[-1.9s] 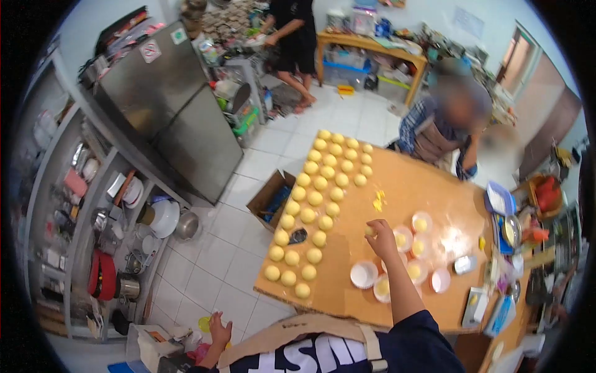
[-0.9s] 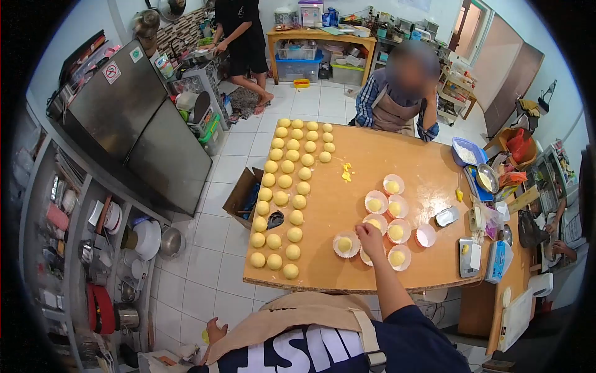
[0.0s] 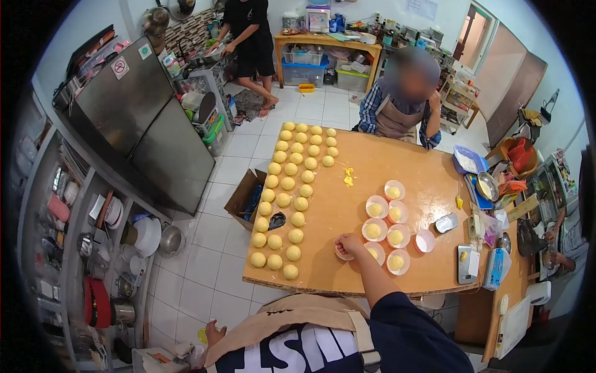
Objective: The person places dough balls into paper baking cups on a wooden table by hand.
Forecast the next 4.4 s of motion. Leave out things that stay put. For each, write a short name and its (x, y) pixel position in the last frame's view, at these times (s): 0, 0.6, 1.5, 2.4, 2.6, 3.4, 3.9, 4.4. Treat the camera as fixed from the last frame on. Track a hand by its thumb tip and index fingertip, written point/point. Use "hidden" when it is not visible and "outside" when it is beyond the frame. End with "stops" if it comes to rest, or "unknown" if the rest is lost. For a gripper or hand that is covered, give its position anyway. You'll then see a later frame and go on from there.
left hand: (227, 328)/(215, 320) (226, 318)/(217, 312) (239, 292)/(232, 283) (334, 272)/(339, 250) (335, 272)/(339, 251) (334, 275)/(338, 253) (331, 275)/(335, 253) (335, 273)/(340, 248)
right hand: (335, 240)/(334, 243) (347, 232)/(347, 234) (338, 263)/(343, 246) (342, 268)/(345, 248) (343, 268)/(344, 250) (347, 268)/(346, 258) (350, 264)/(349, 254) (352, 257)/(352, 246)

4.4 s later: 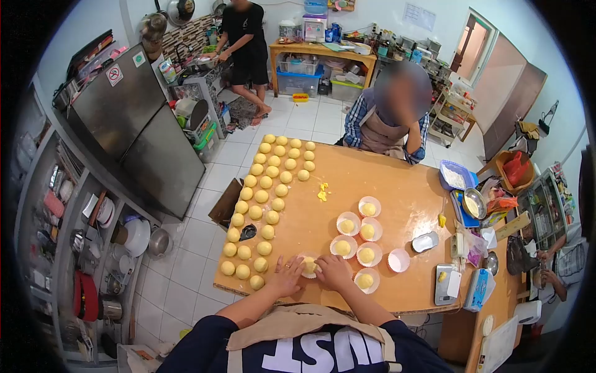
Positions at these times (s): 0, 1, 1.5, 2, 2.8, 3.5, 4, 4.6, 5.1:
yellow dough ball: (309, 265) (311, 265) (311, 263) (309, 267) (393, 219) (379, 212) (369, 208) stops
white paper baking cup: (308, 266) (311, 267) (311, 265) (309, 267) (392, 217) (379, 211) (370, 206) stops
paper baking cup with dough ball: (369, 207) (369, 207) (369, 207) (369, 207) (369, 207) (343, 200) stops
left hand: (299, 287)/(305, 263) (301, 290)/(306, 265) (301, 292)/(306, 269) (298, 272)/(292, 271) (288, 299)/(284, 297) (275, 316)/(272, 315) (277, 308)/(273, 307) (281, 304)/(278, 302) (231, 312)/(226, 304)
right hand: (316, 273)/(317, 262) (313, 280)/(311, 267) (313, 282)/(315, 273) (321, 266)/(324, 262) (402, 224)/(402, 224) (351, 190)/(352, 189) (372, 217)/(373, 210) (363, 292)/(379, 279) (348, 295)/(362, 283)

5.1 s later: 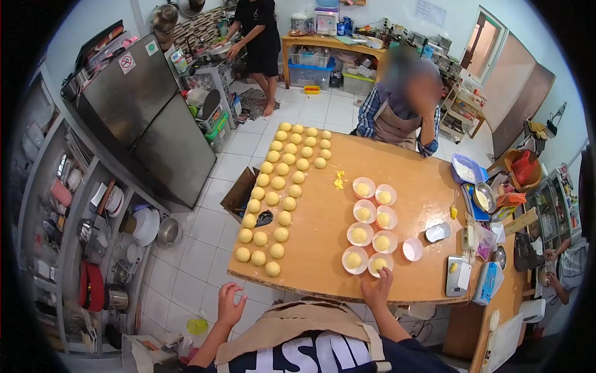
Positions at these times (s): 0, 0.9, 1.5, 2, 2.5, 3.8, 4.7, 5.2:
left hand: (246, 299)/(241, 291) (234, 304)/(227, 289) (260, 306)/(251, 292) (256, 313)/(246, 302) (245, 343)/(233, 338) (243, 338)/(234, 334) stops
right hand: (364, 282)/(379, 270) (406, 255)/(417, 248) (382, 272)/(385, 267) (383, 231)/(391, 221) (379, 202)/(387, 191) (362, 263)/(364, 260) (411, 254)/(419, 243) (429, 241)/(428, 237)

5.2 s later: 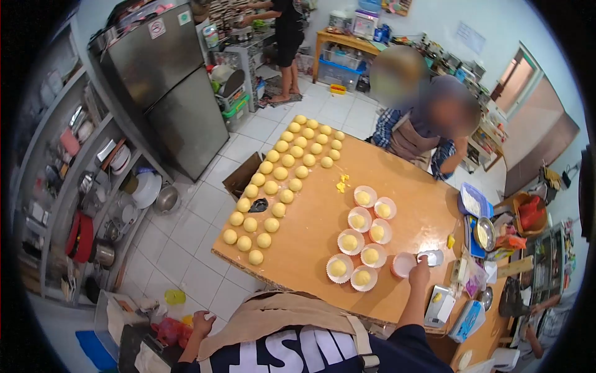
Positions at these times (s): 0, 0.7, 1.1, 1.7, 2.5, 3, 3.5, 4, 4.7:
white paper baking cup: (404, 264) (304, 242) stops
yellow dough ball: (327, 162) (327, 162) (326, 160) (318, 175) (294, 244) stops
left hand: (216, 319)/(208, 314) (214, 333)/(205, 329) (217, 347)/(208, 345) (215, 341)/(207, 338) (214, 339)/(206, 336) (216, 335)/(209, 332) stops
right hand: (419, 266)/(419, 261) (315, 229)/(317, 229) (329, 165)/(325, 156) (319, 179)/(315, 171) (307, 238)/(306, 232) (295, 241)/(296, 246) (293, 243)/(294, 243) (303, 225)/(302, 229) (295, 238)/(296, 237)

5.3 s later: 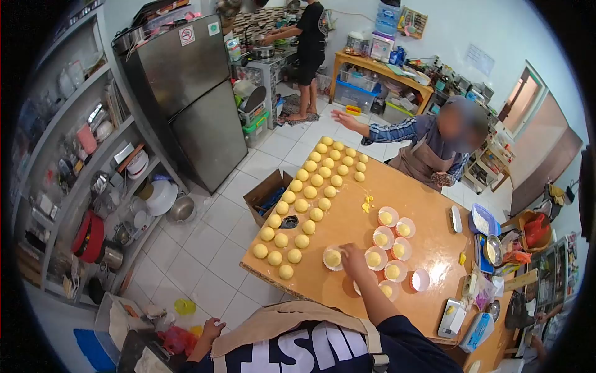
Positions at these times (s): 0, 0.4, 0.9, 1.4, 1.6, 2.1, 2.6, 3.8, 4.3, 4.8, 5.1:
white paper baking cup: (333, 258) (335, 258) (330, 262) (350, 305) (353, 301) (342, 272) stops
yellow dough ball: (332, 258) (333, 258) (329, 262) (349, 305) (352, 302) (341, 272) stops
white paper baking cup: hidden hidden hidden hidden hidden hidden hidden (419, 278) (424, 279) (416, 297) (410, 304)
left hand: (226, 324)/(219, 320) (213, 316)/(206, 312) unknown
right hand: (342, 254)/(341, 247) (344, 257)/(348, 249) (346, 265)/(348, 264) (365, 309)/(367, 308) (367, 307)/(369, 307) (345, 285)/(348, 284) (394, 285)/(405, 280) (415, 283)/(425, 275) (434, 282)/(436, 279) (425, 295)/(427, 295) (419, 294)/(425, 288)

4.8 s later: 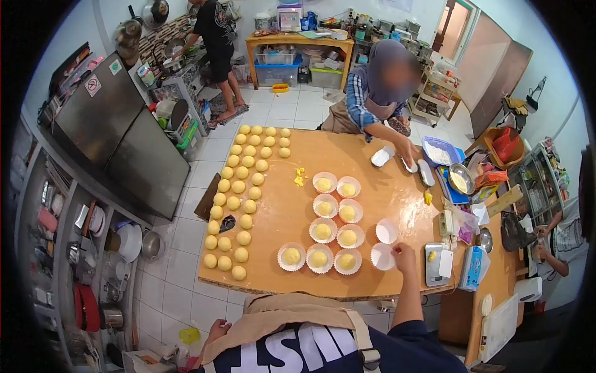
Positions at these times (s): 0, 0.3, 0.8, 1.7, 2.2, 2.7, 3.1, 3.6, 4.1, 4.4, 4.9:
yellow dough ball: (284, 152) (284, 152) (284, 152) (283, 142) (317, 182) (381, 269) (392, 272) (374, 267) (377, 268) hidden hidden
left hand: (231, 323)/(225, 321) (227, 326)/(220, 324) (222, 349)/(217, 349) (194, 352)/(193, 356) (188, 331)/(186, 334) (184, 298)/(181, 297) (204, 318)/(199, 317) (238, 339)/(232, 338) (243, 330)/(238, 328) (241, 328)/(236, 328) (243, 336)/(237, 336)
right hand: (393, 251)/(396, 250) (385, 253)/(390, 244) (274, 227)/(272, 212) (283, 157)/(283, 150) (314, 188)/(319, 179) (387, 273)/(389, 259) (385, 274)/(396, 264) (375, 273)/(376, 261) (383, 255)/(379, 257) (369, 260)/(367, 265) (374, 258)/(373, 263)

